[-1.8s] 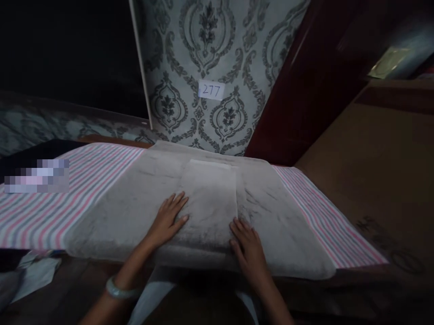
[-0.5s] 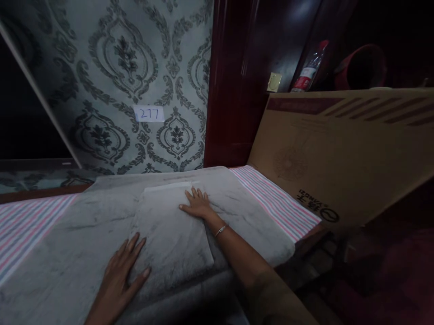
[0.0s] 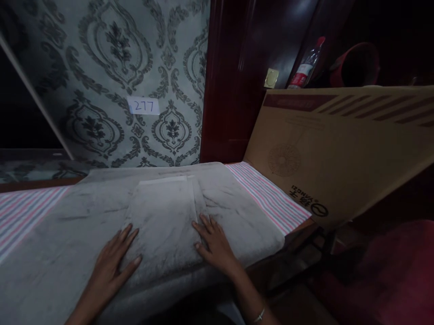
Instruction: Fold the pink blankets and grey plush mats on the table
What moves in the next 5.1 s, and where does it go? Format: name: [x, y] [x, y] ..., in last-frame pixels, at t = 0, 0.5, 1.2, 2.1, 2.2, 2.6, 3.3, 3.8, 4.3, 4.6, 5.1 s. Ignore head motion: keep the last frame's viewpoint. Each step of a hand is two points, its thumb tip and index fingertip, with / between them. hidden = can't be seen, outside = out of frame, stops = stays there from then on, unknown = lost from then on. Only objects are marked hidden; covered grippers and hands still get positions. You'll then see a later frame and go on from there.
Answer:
right hand: [197, 247]/[193, 223] [198, 245]/[197, 224] [192, 197]/[195, 182] [184, 189]/[184, 181] [183, 190]/[184, 181] [196, 172]/[194, 169] [190, 168]/[191, 167] [191, 167]/[189, 165] [171, 181]/[171, 180] [176, 193]/[177, 184] [176, 196]/[179, 186]

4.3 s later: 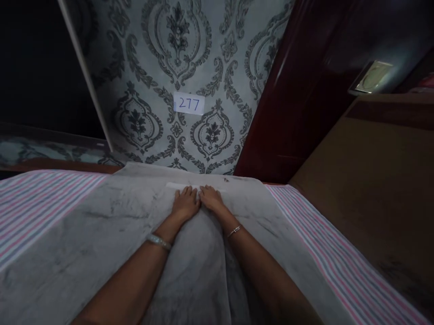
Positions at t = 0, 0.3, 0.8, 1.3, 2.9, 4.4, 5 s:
small folded grey plush mat: [193, 244] [193, 244] [193, 244] [187, 239] [181, 244] [188, 243] [188, 243]
left hand: [199, 199]/[197, 190] [198, 201]/[197, 191] [168, 228]/[169, 210] [159, 235]/[165, 219] [151, 231]/[152, 218] [217, 199]/[215, 189] [199, 283]/[212, 253]
right hand: [201, 192]/[200, 189] [205, 209]/[207, 197] [204, 214]/[208, 200] [225, 225]/[221, 213] [218, 231]/[218, 206] [210, 232]/[213, 215] [217, 232]/[214, 216]

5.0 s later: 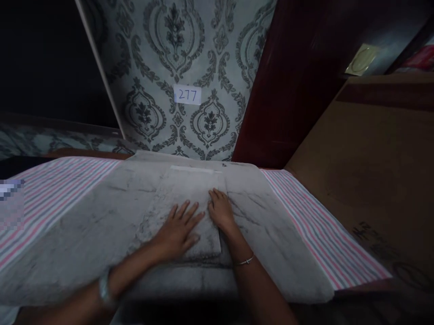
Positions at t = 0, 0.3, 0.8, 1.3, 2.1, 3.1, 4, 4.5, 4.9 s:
small folded grey plush mat: [187, 209] [187, 209] [187, 209] [181, 215] [182, 215] [164, 213] [150, 218] [164, 218] [179, 212]
left hand: [195, 235]/[205, 216] [177, 250]/[192, 234] [165, 224]/[169, 207] [136, 215]/[145, 206] [126, 214]/[136, 206] [101, 201]/[118, 192] unknown
right hand: [211, 202]/[209, 192] [204, 205]/[205, 191] [195, 225]/[198, 206] [211, 201]/[218, 188] [209, 205]/[203, 200] [173, 183]/[175, 165] [158, 236]/[155, 216] [170, 216]/[173, 200] [222, 200]/[211, 196]

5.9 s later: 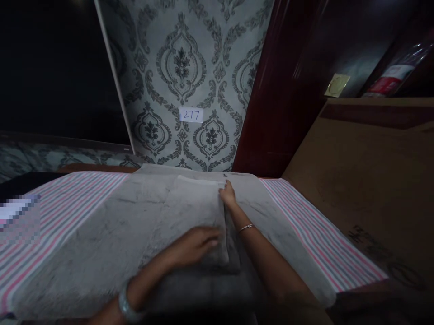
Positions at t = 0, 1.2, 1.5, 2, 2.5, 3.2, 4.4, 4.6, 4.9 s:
left hand: [216, 242]/[228, 232] [191, 193]/[187, 184] [184, 210]/[181, 198] [174, 247]/[175, 227] [177, 252]/[180, 233] [186, 248]/[184, 224] [169, 253]/[168, 231] [159, 251]/[158, 234] [156, 234]/[148, 224]

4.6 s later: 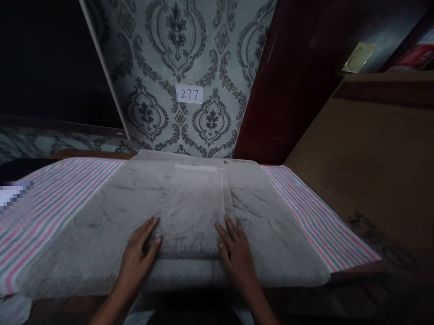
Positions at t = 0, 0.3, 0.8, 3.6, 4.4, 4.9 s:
small folded grey plush mat: [193, 210] [193, 210] [193, 210] [162, 215] [164, 215] [150, 216]
left hand: [159, 237]/[157, 220] [155, 221]/[147, 210] [158, 224]/[159, 211] unknown
right hand: [222, 243]/[217, 225] [224, 242]/[231, 221] [224, 243]/[229, 223] [178, 245]/[164, 227] [199, 229]/[194, 217] [202, 231]/[201, 219]

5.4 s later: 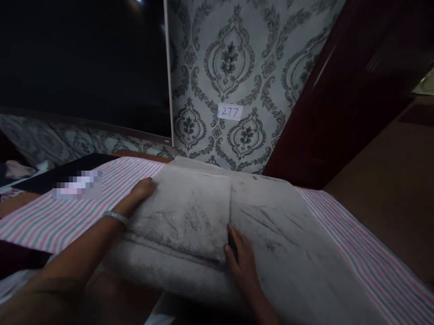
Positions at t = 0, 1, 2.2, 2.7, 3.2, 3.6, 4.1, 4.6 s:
small folded grey plush mat: [186, 215] [186, 210] [185, 222] [201, 228] stops
left hand: [154, 185]/[153, 183] [195, 218]/[198, 205] [200, 278]/[224, 245] [228, 262]/[239, 254] [206, 241]/[209, 225] [209, 234]/[211, 233] [207, 229]/[208, 233] unknown
right hand: [227, 246]/[228, 228] [225, 258]/[219, 225] [231, 201]/[229, 194] [248, 217]/[254, 197] [223, 239]/[219, 219] stops

